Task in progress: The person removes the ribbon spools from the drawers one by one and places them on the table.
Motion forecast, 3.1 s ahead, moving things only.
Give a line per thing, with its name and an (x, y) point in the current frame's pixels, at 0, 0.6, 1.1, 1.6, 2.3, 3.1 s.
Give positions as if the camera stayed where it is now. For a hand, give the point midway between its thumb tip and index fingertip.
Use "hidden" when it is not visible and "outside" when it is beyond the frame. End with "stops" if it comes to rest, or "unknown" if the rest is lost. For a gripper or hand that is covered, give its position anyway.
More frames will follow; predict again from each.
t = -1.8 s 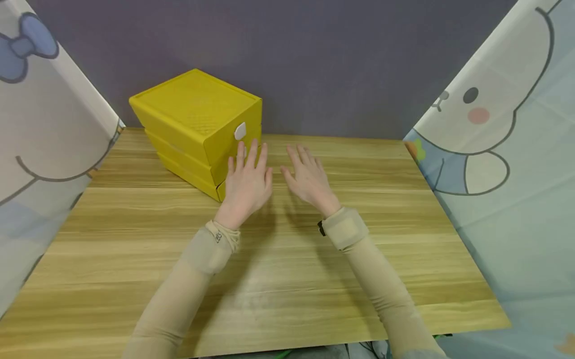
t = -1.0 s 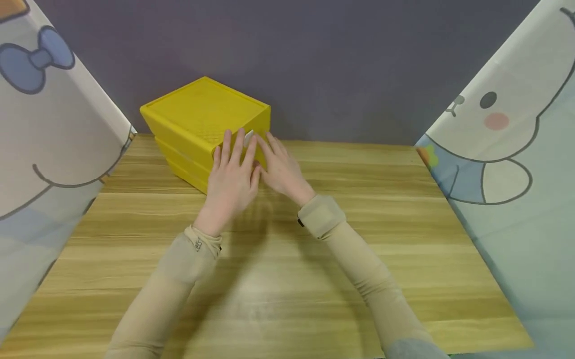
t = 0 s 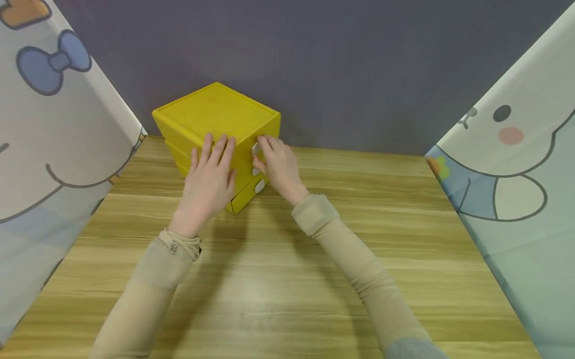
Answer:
yellow plastic drawer with white handle: (251, 149) (258, 153) (265, 159) (272, 163) stops
white spool of gold ribbon: hidden hidden (271, 155) (271, 155) (271, 155) (279, 167)
right hand: (253, 144) (261, 150) (279, 162) (296, 171) (306, 176) (278, 150)

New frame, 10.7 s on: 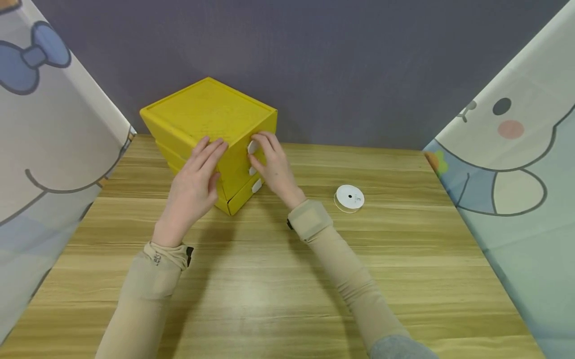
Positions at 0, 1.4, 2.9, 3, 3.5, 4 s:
yellow plastic drawer with white handle: (246, 175) (249, 173) (265, 181) (267, 182) (272, 184) (273, 184)
right hand: (247, 144) (249, 168) (285, 188) (287, 190) (298, 199) (301, 200)

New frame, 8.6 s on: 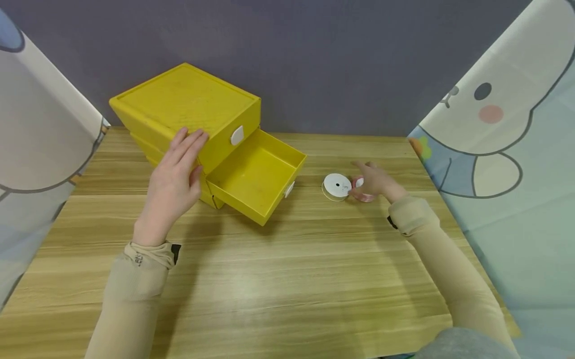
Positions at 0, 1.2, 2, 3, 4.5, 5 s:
yellow plastic drawer with white handle: (258, 176) (258, 176) (249, 173) (241, 168) (234, 166) (235, 164)
right hand: (353, 178) (285, 196) (265, 179) (243, 166) (232, 162) (239, 168)

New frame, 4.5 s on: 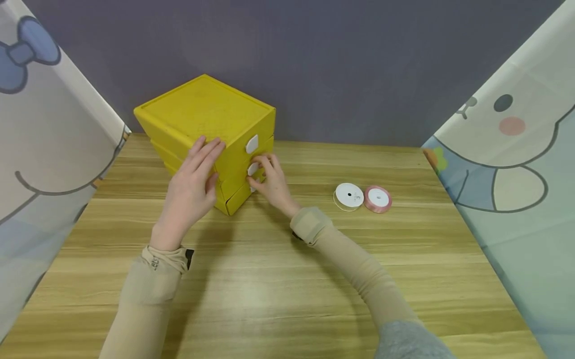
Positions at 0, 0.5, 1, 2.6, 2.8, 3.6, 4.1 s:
yellow plastic drawer with white handle: (244, 195) (244, 195) (246, 194) (264, 198) (266, 199) stops
right hand: (246, 169) (252, 175) (248, 187) (283, 206) (287, 209) (284, 193) (257, 192)

